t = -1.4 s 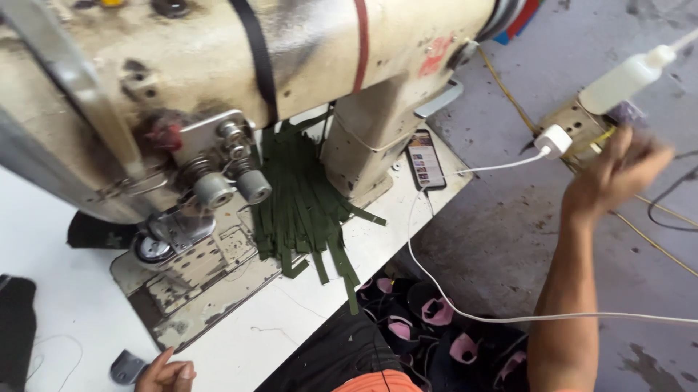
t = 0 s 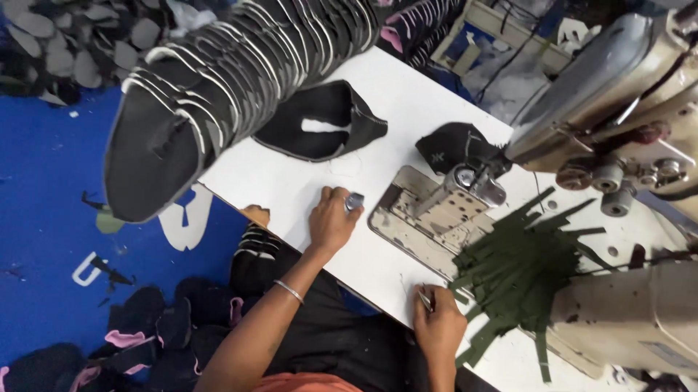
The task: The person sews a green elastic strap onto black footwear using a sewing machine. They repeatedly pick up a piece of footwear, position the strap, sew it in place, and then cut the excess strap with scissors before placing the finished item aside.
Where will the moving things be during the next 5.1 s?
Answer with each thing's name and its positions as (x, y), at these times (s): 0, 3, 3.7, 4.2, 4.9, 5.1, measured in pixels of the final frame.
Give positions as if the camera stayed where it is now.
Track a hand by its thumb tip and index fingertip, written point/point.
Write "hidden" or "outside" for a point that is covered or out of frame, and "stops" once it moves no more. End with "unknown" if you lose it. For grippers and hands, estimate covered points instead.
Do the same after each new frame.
small metal bobbin cover: (353, 203) (462, 168) stops
red-handled thread snips: (425, 301) hidden hidden hidden (468, 300) (456, 287)
black shoe upper: (320, 122) (348, 325) (365, 301) (369, 302) (383, 336) (381, 327)
green elastic strap: hidden hidden hidden (623, 277) (401, 299) (399, 305)
left hand: (360, 208)/(346, 196) (391, 271)/(396, 221) (386, 244)/(381, 236) (398, 237)/(405, 230) (414, 272)/(425, 256) (415, 270)/(416, 257)
right hand: (418, 293)/(426, 291) (397, 306)/(406, 303) (570, 231)/(578, 229) (589, 305)/(600, 315) (429, 285)/(436, 275) (423, 284)/(429, 288)

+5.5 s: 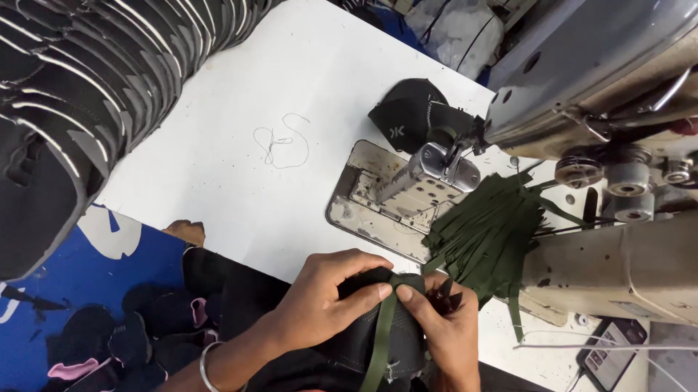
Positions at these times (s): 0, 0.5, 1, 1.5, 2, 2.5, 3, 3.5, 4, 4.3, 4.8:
red-handled thread snips: (444, 297) (470, 264) (480, 169) (484, 180) (472, 202) (460, 222) (449, 243) (453, 238) (450, 227) (456, 225) (456, 203)
black shoe upper: (369, 332) (402, 291) (402, 207) (393, 214) (397, 210) (399, 224) (400, 236) (402, 216) (396, 211) (394, 202) (395, 209)
green elastic strap: (382, 335) (405, 285) (415, 206) (408, 207) (415, 198) (420, 213) (430, 207) (423, 175) (417, 224) (413, 229) (425, 228)
left hand: (387, 290)/(389, 265) (412, 239)/(411, 227) (423, 155)/(421, 143) (422, 155)/(417, 141) (423, 153)/(417, 139) (429, 161)/(424, 148) (411, 202)/(433, 164) (431, 187)/(433, 187) (414, 209)/(426, 190) (421, 215)/(423, 196) (420, 203)/(427, 186)
right hand: (404, 290)/(410, 300) (427, 251)/(433, 260) (433, 166)/(455, 161) (449, 172)/(476, 169) (652, 274)/outside (666, 313)/outside (436, 242)/(462, 183) (457, 233)/(451, 175) (454, 232)/(450, 162) (459, 233)/(451, 163) (459, 212)/(456, 150)

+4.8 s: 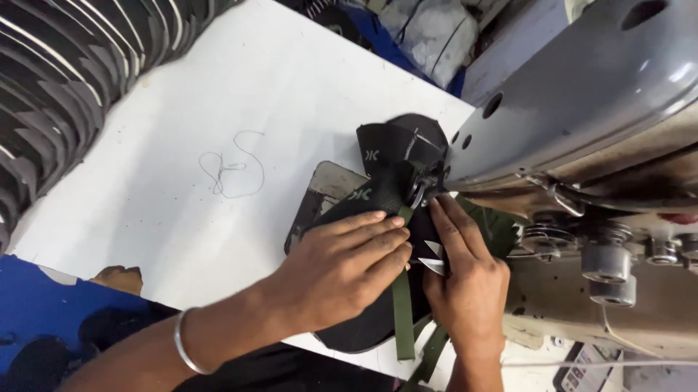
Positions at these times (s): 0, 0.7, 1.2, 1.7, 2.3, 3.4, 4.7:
red-handled thread snips: (435, 259) (445, 273) (492, 242) (486, 294) (480, 348) hidden hidden
black shoe upper with green strap: (401, 144) (401, 144) (401, 144) (401, 144) (401, 144) (275, 46) hidden
black shoe upper: (369, 267) (371, 249) (410, 279) (423, 247) (428, 251) (428, 251) (373, 138)
green elastic strap: (401, 294) (389, 260) (427, 230) (437, 205) (464, 212) (464, 212) hidden
left hand: (397, 267)/(404, 246) (384, 281)/(388, 264) (407, 204)/(414, 175) (404, 207)/(400, 178) (377, 134)/(341, 76) (299, 97)/(252, 68) (390, 202)/(394, 161)
right hand: (438, 266)/(435, 201) (409, 245)/(437, 215) (441, 232)/(467, 214) (450, 205)/(452, 192) (495, 302)/(454, 316) (374, 282)/(371, 283) unknown

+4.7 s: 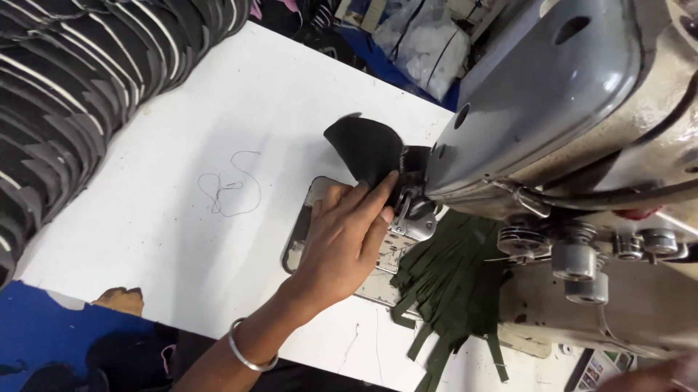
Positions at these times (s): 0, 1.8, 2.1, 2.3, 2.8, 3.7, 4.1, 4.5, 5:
red-handled thread snips: hidden hidden hidden hidden (489, 289) (454, 301) (466, 325) outside (467, 363)
black shoe upper: (371, 152) (392, 160) stops
black shoe upper: hidden (162, 262) (121, 287) (121, 287) (193, 240) (269, 341) outside outside outside
black shoe upper: hidden (194, 241) (194, 241) (194, 241) (278, 196) (243, 195) stops
green elastic strap: hidden hidden hidden hidden hidden hidden (410, 360) outside outside
left hand: (388, 213)/(391, 173) (190, 238)/(153, 220) outside outside (243, 193)/(253, 170) (244, 257)/(208, 216) (299, 373)/(291, 345) (362, 351)/(371, 321) (352, 368)/(366, 331)

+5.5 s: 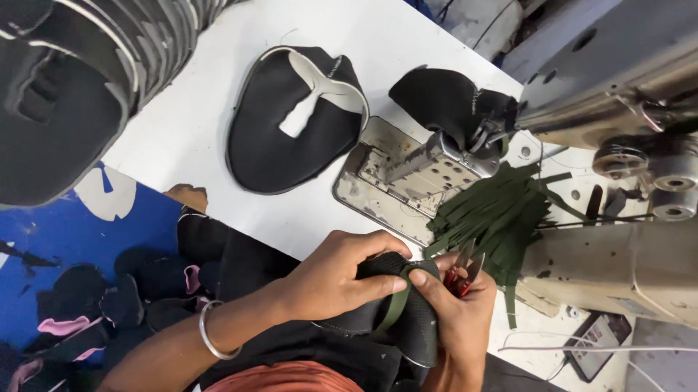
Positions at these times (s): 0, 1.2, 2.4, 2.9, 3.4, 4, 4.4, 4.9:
red-handled thread snips: (464, 277) (499, 201) hidden (478, 240) (492, 243) (479, 236) (479, 208) (479, 213)
black shoe upper: (382, 316) (416, 221) (440, 169) (424, 194) (428, 197) (429, 165) (411, 168) (419, 171)
green elastic strap: (396, 305) (437, 201) (452, 164) (462, 144) (447, 190) (459, 176) (456, 188) (451, 184)
left hand: (399, 288)/(408, 255) (448, 180)/(447, 168) (453, 151)/(455, 127) (426, 218)/(448, 198) (422, 219)/(430, 201) (431, 216)/(436, 199) (426, 197)/(438, 175) (437, 181)/(446, 168)
right hand: (416, 276)/(428, 274) (447, 196)/(463, 197) unknown

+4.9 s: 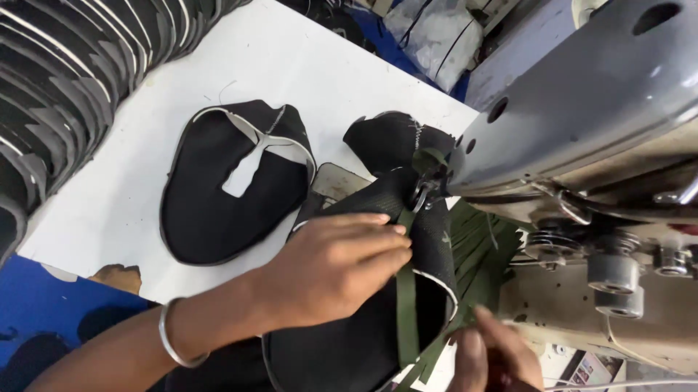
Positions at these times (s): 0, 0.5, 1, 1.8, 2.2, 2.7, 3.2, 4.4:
red-handled thread snips: (447, 290) (447, 295) (496, 270) (460, 306) (443, 323) (385, 241) (470, 363) hidden
black shoe upper: (395, 142) (395, 142) (395, 142) (395, 142) (369, 151) (308, 51) (336, 5) hidden
black shoe upper: (365, 294) (373, 279) (418, 300) (452, 262) (441, 255) (441, 255) (441, 255) (387, 144)
green elastic strap: (406, 294) (402, 256) (435, 246) (469, 221) stops
left hand: (395, 271)/(405, 254) (377, 301)/(382, 288) (414, 230)/(430, 196) (403, 231)/(399, 199) (372, 126)/(339, 103) (372, 163)/(349, 156) (394, 143)/(379, 80) (396, 202)/(399, 164)
right hand: (441, 330)/(471, 296) (416, 257)/(458, 242) (448, 258)/(487, 244) (524, 252)/(530, 245) (485, 311)/(425, 314) (408, 219)/(376, 240) (414, 312)/(447, 297) (626, 331)/(661, 332)

